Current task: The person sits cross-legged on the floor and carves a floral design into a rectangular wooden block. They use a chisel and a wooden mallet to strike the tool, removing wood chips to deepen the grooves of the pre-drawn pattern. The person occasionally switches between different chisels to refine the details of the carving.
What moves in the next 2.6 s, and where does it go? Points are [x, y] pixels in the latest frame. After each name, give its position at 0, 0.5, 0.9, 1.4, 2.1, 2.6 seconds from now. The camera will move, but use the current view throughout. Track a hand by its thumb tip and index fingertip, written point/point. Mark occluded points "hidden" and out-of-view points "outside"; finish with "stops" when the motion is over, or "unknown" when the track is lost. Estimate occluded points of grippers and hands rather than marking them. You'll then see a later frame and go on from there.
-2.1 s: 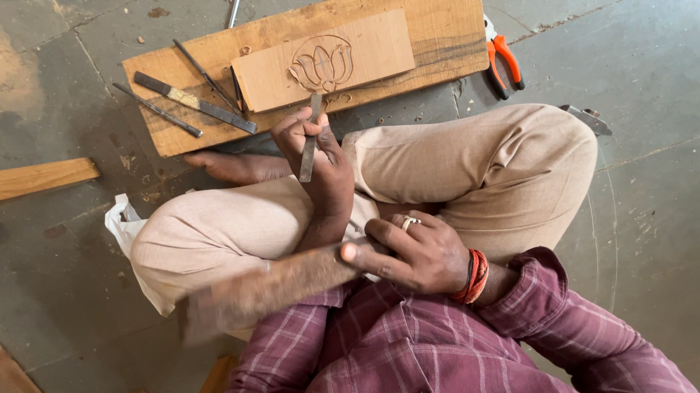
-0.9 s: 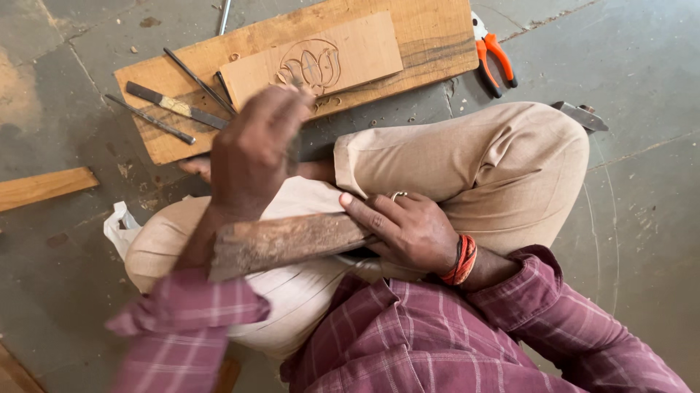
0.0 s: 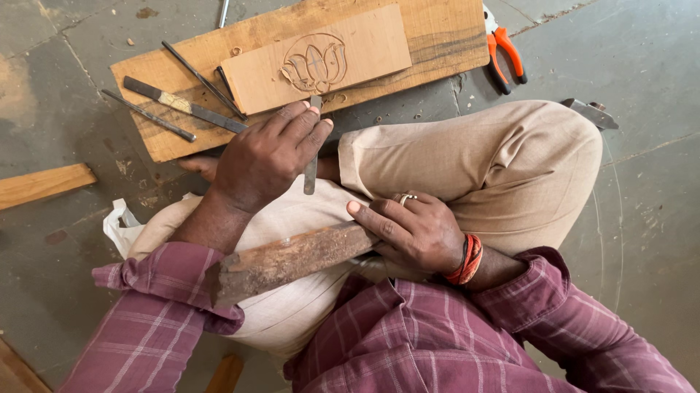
flat steel chisel: [313, 145] [312, 142] [293, 141] [225, 75] [172, 40] [208, 50]
dark wooden mallet stick: [317, 251] [319, 219] [330, 199] [321, 231] [443, 87] [412, 97]
left hand: [310, 138]/[323, 120] [308, 137]/[323, 114] [310, 115]/[309, 100] [256, 73]/[258, 68] [199, 30]/[191, 19] [246, 51]/[220, 41]
right hand: [366, 252]/[354, 203] [370, 220]/[358, 174] [370, 225]/[364, 170] [373, 244]/[348, 196] [406, 159]/[413, 124] [394, 160]/[396, 141]

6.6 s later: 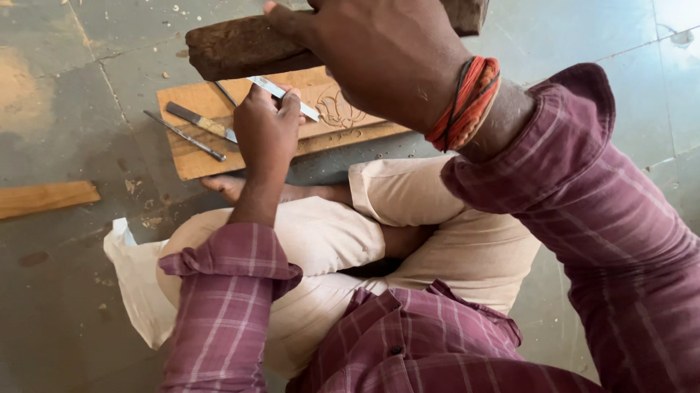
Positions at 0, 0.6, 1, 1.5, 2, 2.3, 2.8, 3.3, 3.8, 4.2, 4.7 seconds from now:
flat steel chisel: [284, 97] [277, 132] [278, 136] [279, 141] hidden hidden hidden hidden [402, 129] [393, 125] [391, 125]
dark wooden mallet stick: [334, 35] [320, 84] [322, 94] [328, 91] [312, 136] [318, 142] [349, 119] [453, 112] [504, 101] [489, 105] [480, 113]
left hand: [293, 91]/[288, 92] [287, 115]/[292, 125] [291, 127]/[297, 136] [289, 130]/[298, 131] [304, 139]/[299, 137] [311, 138]/[289, 128] [305, 137]/[296, 125] [295, 109]/[287, 88] [420, 132]/[430, 117] [409, 126]/[414, 117] [407, 128]/[412, 117]
right hand: [329, 35]/outside [299, 96]/[254, 74] [296, 114]/[256, 93] [324, 107]/[290, 68] [302, 137]/[272, 121] [323, 139]/[273, 131] [329, 123]/[281, 111] [456, 136]/[443, 120] [504, 122]/[480, 111] [493, 121]/[473, 112] [459, 147]/[460, 134]

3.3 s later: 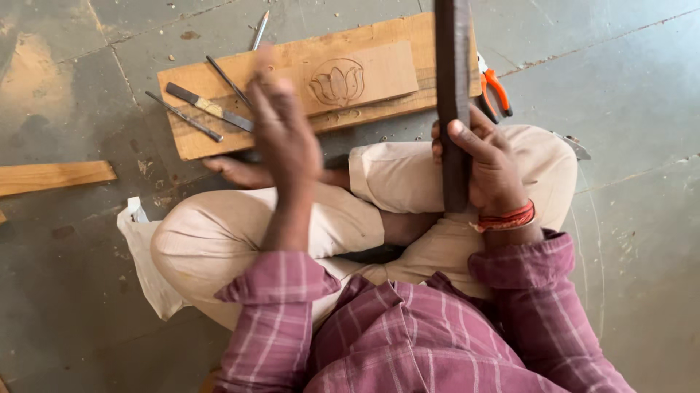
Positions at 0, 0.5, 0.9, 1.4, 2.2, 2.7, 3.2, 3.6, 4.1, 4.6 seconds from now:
flat steel chisel: hidden [402, 111] [394, 107] [392, 107] [392, 110] [389, 110] [398, 110] [394, 104] stops
dark wooden mallet stick: [453, 93] [516, 81] [499, 85] [483, 94] [476, 119] [454, 117] [483, 110] [486, 110] [463, 110] [452, 112]
left hand: [287, 90]/[282, 68] [421, 115]/[432, 99] [411, 108]/[415, 99] [409, 111]/[413, 98] [411, 114]/[412, 111] [411, 111]/[411, 103] [414, 110]/[418, 101] [408, 106]/[414, 96] stops
right hand: [453, 119]/[443, 102] [515, 104]/[490, 92] [501, 103]/[481, 93] [458, 131]/[463, 117] [440, 163]/[451, 142] [436, 161]/[455, 130] [453, 153]/[469, 126] [439, 160]/[467, 125] [441, 158]/[464, 121] [438, 157]/[463, 119]

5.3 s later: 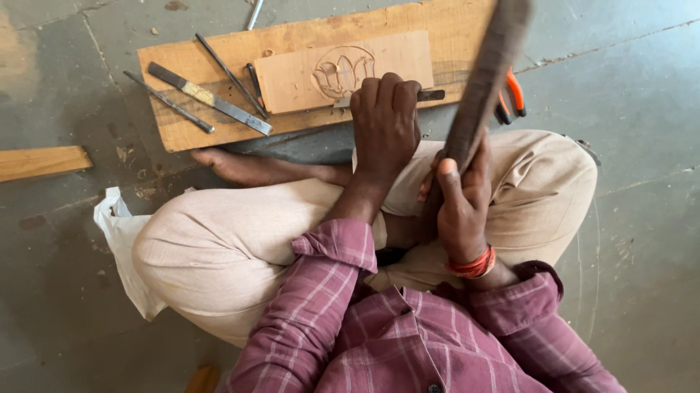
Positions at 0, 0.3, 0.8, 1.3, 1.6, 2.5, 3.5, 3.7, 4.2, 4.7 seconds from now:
flat steel chisel: [389, 99] [401, 108] [395, 99] [393, 99] [394, 95] [389, 100] [381, 101] [380, 99] [334, 79] [284, 57]
dark wooden mallet stick: [474, 115] [487, 112] [486, 111] [492, 105] [494, 109] [456, 121] [454, 130] [447, 127] [484, 120] [462, 118]
left hand: [412, 94]/[415, 87] [426, 105]/[430, 98] [416, 96]/[420, 88] [421, 100]/[423, 95] [421, 94]/[421, 89] [417, 98]/[415, 93] [414, 104]/[413, 100] [411, 104]/[411, 102] [375, 114]/[376, 105] [294, 63]/[285, 48]
right hand: [449, 157]/[478, 112] [459, 150]/[486, 111] [459, 154]/[485, 114] [457, 157]/[486, 114] [465, 155]/[498, 113] [435, 169]/[466, 127] [430, 175]/[460, 135] [426, 179]/[461, 138] [445, 171]/[487, 130] [437, 159]/[471, 116]

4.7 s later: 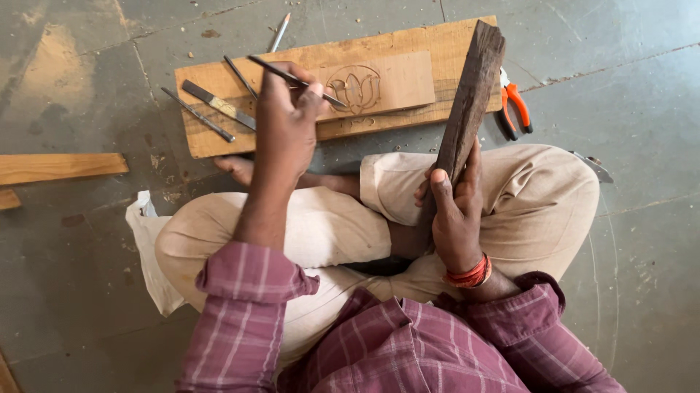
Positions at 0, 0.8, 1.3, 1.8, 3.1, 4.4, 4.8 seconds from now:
flat steel chisel: [297, 82] [312, 94] hidden hidden [321, 88] [397, 78] [395, 118]
dark wooden mallet stick: [459, 133] [462, 128] [362, 104] [368, 112] [441, 100] [479, 95] [531, 130]
left hand: [306, 87]/[298, 75] [336, 89]/[320, 93] [338, 96]/[328, 93] [335, 108]/[332, 88] [340, 86]/[327, 88] [390, 97]/[401, 77] [427, 108]/[411, 129]
right hand: [436, 172]/[470, 132] [438, 172]/[474, 131] [402, 183]/[441, 110] [391, 167]/[413, 100] [432, 134]/[465, 76] [474, 115]/[488, 78] [504, 173]/[493, 151]

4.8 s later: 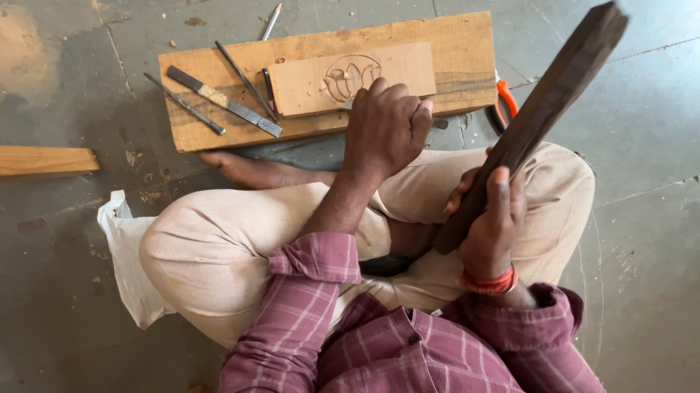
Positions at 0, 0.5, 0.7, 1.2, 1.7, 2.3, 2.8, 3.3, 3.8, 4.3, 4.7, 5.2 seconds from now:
flat steel chisel: [394, 115] [386, 117] [391, 118] [398, 119] [394, 113] [393, 113] [389, 119] [387, 121] [388, 122] [256, 67] [309, 57] [336, 57]
dark wooden mallet stick: [527, 129] [445, 159] [452, 154] [476, 145] [455, 144] [454, 145] [465, 158] [447, 160] [467, 159] [446, 154] [446, 154] [438, 158]
left hand: [427, 105]/[408, 127] [418, 99]/[403, 125] [425, 104]/[411, 121] [446, 100]/[423, 118] [442, 88]/[421, 112] [439, 85]/[418, 110] [439, 100]/[417, 124] [437, 102]/[414, 122] [434, 107]/[413, 127] [187, 52]/[236, 51] [309, 80]/[307, 72] [337, 88]/[326, 60]
right hand: [501, 169]/[489, 149] [435, 196]/[428, 194] [431, 194]/[427, 194] [452, 190]/[447, 169] [442, 186]/[436, 179] [445, 187]/[438, 181] [440, 194]/[428, 190] [429, 197]/[423, 194] [432, 195]/[424, 193] [439, 182]/[426, 189] [440, 181]/[427, 189] [433, 181]/[425, 190]

